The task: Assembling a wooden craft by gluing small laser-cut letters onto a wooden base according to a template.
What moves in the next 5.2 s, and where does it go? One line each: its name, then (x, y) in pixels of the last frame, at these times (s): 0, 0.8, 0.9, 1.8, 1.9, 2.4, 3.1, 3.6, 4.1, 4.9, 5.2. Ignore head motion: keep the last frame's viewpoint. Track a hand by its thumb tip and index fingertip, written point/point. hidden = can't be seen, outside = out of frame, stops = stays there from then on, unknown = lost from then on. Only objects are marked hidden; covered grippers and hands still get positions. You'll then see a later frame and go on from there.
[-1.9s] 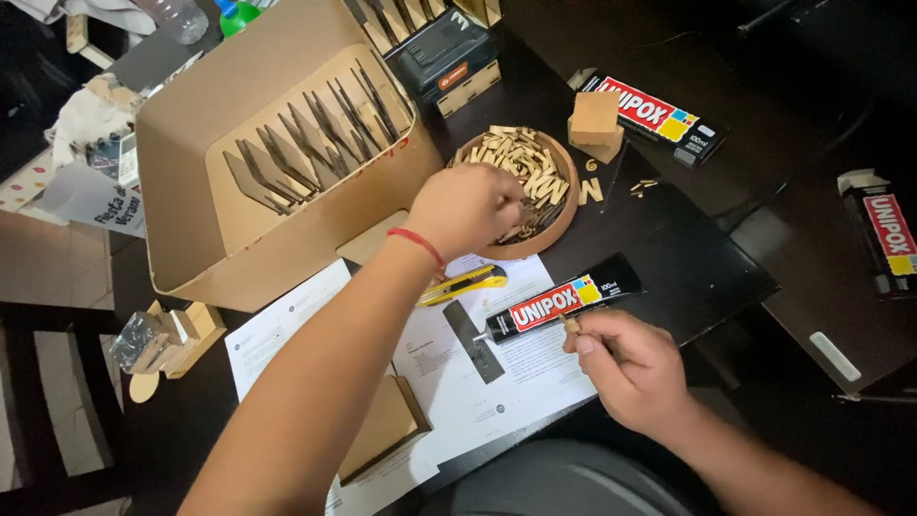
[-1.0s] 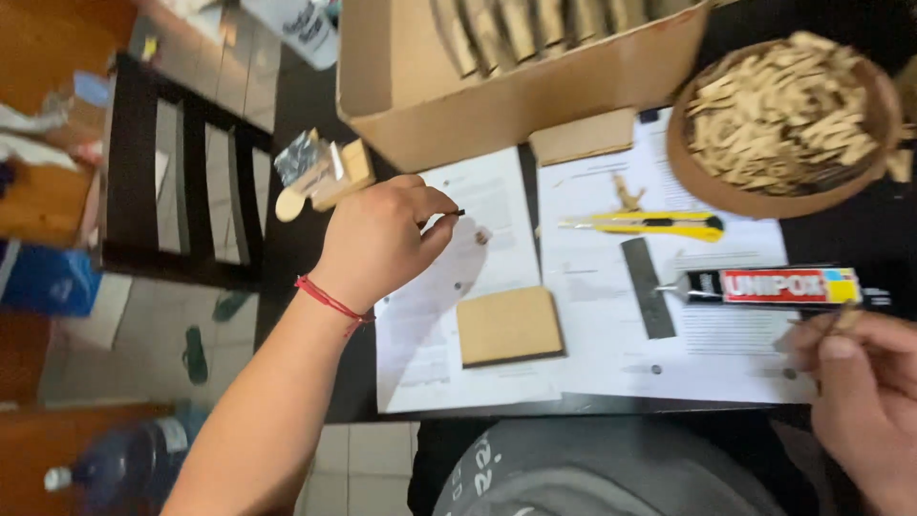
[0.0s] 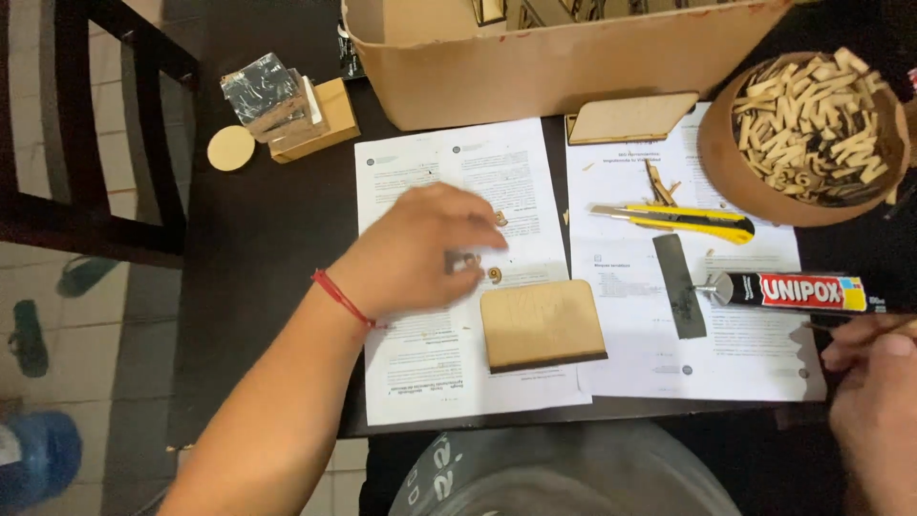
thin wooden applicator stick: (845, 330) (538, 205) (537, 208) (538, 212) (540, 210) (547, 216) (575, 200) (564, 221) (548, 228) (578, 215) (587, 214)
small wooden number 6: (468, 259) (489, 210) (489, 212) (490, 220) (488, 219) (500, 218) (510, 218) (511, 225) (509, 233) (507, 227) (514, 225)
left hand: (476, 266)/(501, 253) (478, 217)/(491, 212) (476, 211)/(472, 231) (482, 215)/(467, 242) (481, 215)/(465, 242) (492, 222)/(499, 222) (505, 233)/(514, 212) (497, 234)/(511, 226) (493, 233)/(501, 240) (506, 240)/(505, 217) (515, 240)/(508, 221)
right hand: (894, 340)/(848, 349) (533, 210)/(522, 203) (531, 210)/(520, 206) (533, 214)/(516, 206) (532, 213)/(515, 205) (539, 217)/(531, 214) (557, 206)/(555, 202) (541, 223)/(538, 219) (538, 229)/(534, 225) (551, 220)/(549, 219) (563, 220)/(569, 216)

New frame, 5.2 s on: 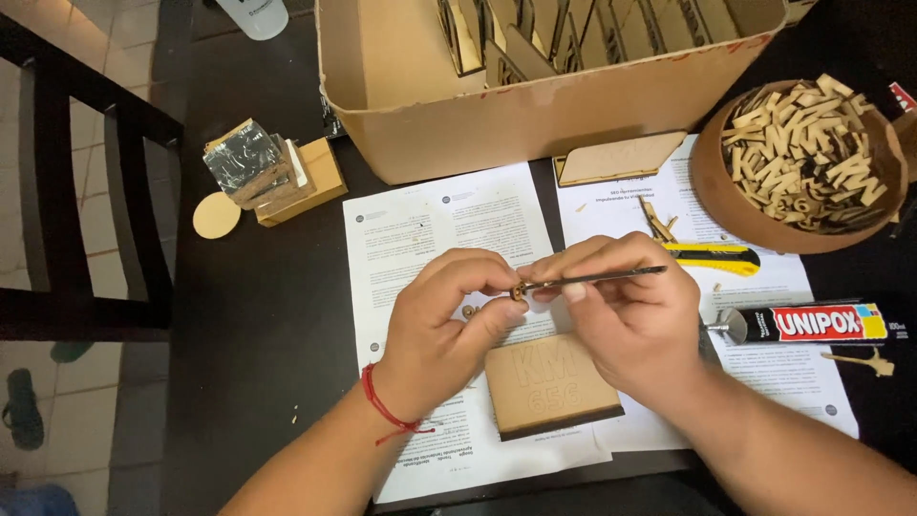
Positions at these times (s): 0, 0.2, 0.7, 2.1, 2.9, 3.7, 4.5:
thin wooden applicator stick: (596, 278) (595, 281) (594, 301) (583, 251) (577, 258) (577, 259) (548, 278)
small wooden number 6: (519, 291) (518, 292) (523, 299) (484, 266) (525, 323) stops
left hand: (521, 305)/(512, 286) (519, 298)/(520, 293) (524, 307)/(520, 297) (494, 282)/(489, 255) (479, 283)/(485, 264) (450, 297)/(447, 277) (478, 291)/(484, 273)
right hand: (571, 286)/(576, 280) (572, 289)/(577, 282) (564, 304)/(569, 296) (584, 267)/(566, 273) (580, 267)/(579, 288) (580, 270)/(584, 290) (557, 285)/(547, 303)

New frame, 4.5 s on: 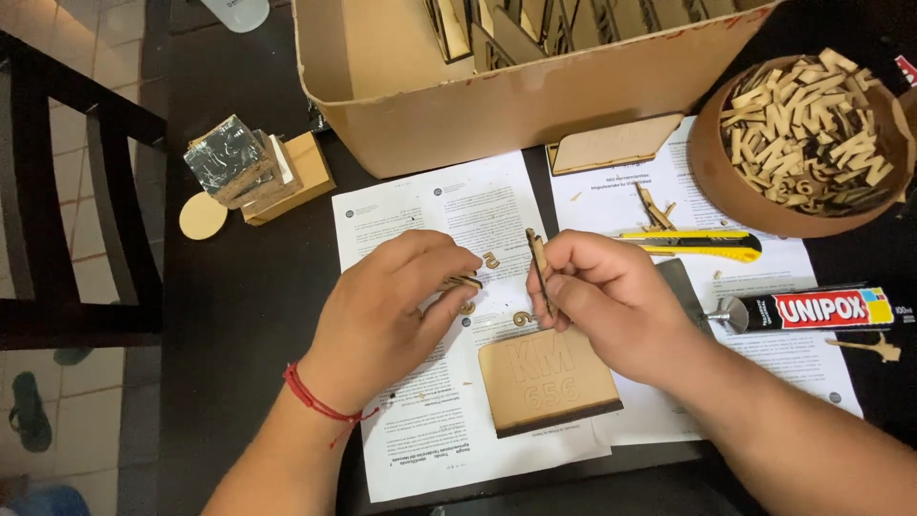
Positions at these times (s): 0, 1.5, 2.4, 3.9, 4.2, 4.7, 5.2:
thin wooden applicator stick: (542, 274) (589, 243) (552, 257) (533, 259) (536, 259) (545, 263) (532, 259)
wooden letter M: (461, 282) (492, 315) (483, 261) (484, 268) stops
left hand: (469, 289)/(474, 270) (453, 281)/(464, 274) (466, 280)/(478, 248) stops
right hand: (551, 280)/(540, 299) (589, 247)/(592, 261) (560, 259)/(551, 268) (551, 259)/(543, 248) (557, 257)/(553, 246) (550, 263)/(546, 258) (549, 262)/(537, 250)

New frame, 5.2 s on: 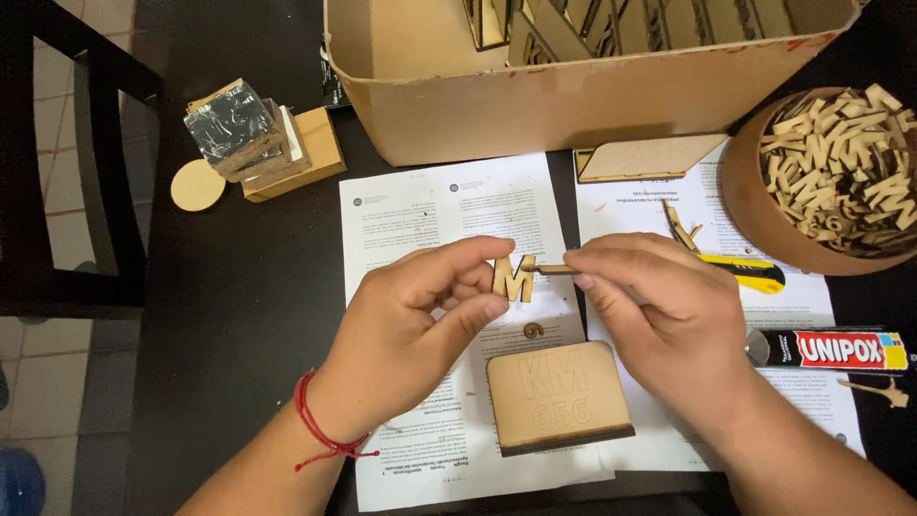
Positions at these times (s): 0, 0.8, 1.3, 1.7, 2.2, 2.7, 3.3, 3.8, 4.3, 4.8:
thin wooden applicator stick: (562, 269) (555, 286) (550, 303) (551, 307) (555, 319) (562, 306) (587, 319) (610, 303) (574, 299) (579, 295)
wooden letter M: (513, 278) (512, 276) (519, 285) (521, 290) (525, 299) (527, 304) (510, 273) (519, 286) (530, 306) (533, 308)
left hand: (499, 305)/(507, 254) (498, 306)/(506, 251) (508, 315)/(516, 265) (508, 319)/(521, 270) (516, 329)/(532, 279) (506, 314)/(523, 272) (495, 290)/(494, 244) (511, 321)/(504, 264) (524, 343)/(504, 283) (525, 344)/(505, 288)
right hand: (580, 274)/(569, 261) (573, 288)/(559, 276) (562, 310)/(550, 297) (556, 315)/(545, 301) (550, 329)/(539, 316) (565, 318)/(560, 310) (580, 334)/(565, 323) (600, 325)/(587, 320) (594, 315)/(567, 276) (597, 311)/(577, 279)

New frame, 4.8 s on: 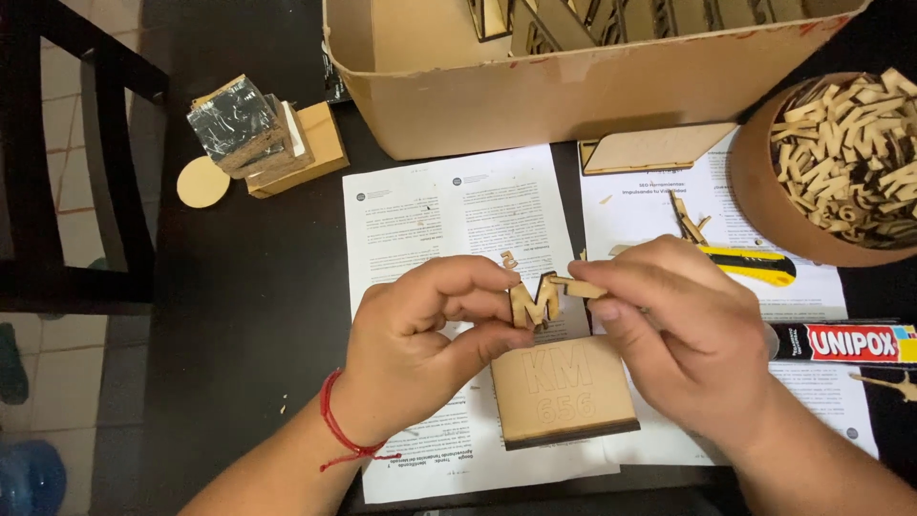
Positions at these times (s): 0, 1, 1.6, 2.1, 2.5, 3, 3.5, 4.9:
thin wooden applicator stick: (582, 288) (571, 285) (700, 353) (792, 401) (825, 392) (807, 383) (810, 424) (749, 391)
wooden letter M: (534, 301) (527, 288) (490, 253) (514, 272) (644, 323) (754, 322) (731, 304) (732, 309)
left hand: (526, 338)/(506, 282) (519, 319)/(509, 268) (492, 291)/(466, 234) (509, 307)/(489, 251) (632, 352)/(635, 294) (748, 338)/(745, 303) (696, 327)/(671, 323) (732, 324)/(720, 305)
right hand: (599, 304)/(579, 272) (595, 294)/(573, 263) outside (802, 417)/(806, 407) (851, 409)/(853, 405) (832, 398)/(815, 395) (854, 444)/(835, 429) (765, 423)/(756, 422)

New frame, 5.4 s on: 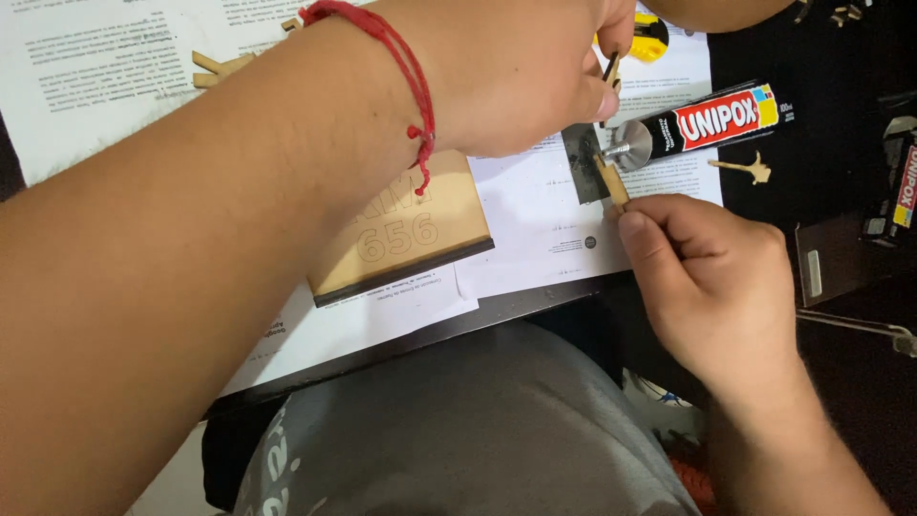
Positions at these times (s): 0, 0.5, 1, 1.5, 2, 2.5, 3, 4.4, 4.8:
thin wooden applicator stick: (615, 185) (669, 196) outside (591, 169) (527, 172) (529, 160) (559, 135) (569, 181) (558, 166)
wooden letter M: (610, 75) (634, 59) (491, 37) (495, 76) (498, 78) (526, 78) (508, 83) (509, 92) (502, 80)
left hand: (608, 102)/(608, 70) (626, 72)/(629, 50) (464, 122)/outside (481, 195)/(427, 9) (481, 180)/(436, 5) (473, 166)/(464, 3) (465, 157)/(458, 24) (468, 164)/(462, 41) (459, 157)/(453, 31)
right hand: (637, 218)/(620, 228) (691, 231)/(676, 225) outside (653, 227)/(601, 291) (588, 241)/(566, 291) (581, 213)/(580, 285) (613, 195)/(598, 252) (632, 244)/(627, 283) (611, 225)/(605, 254)

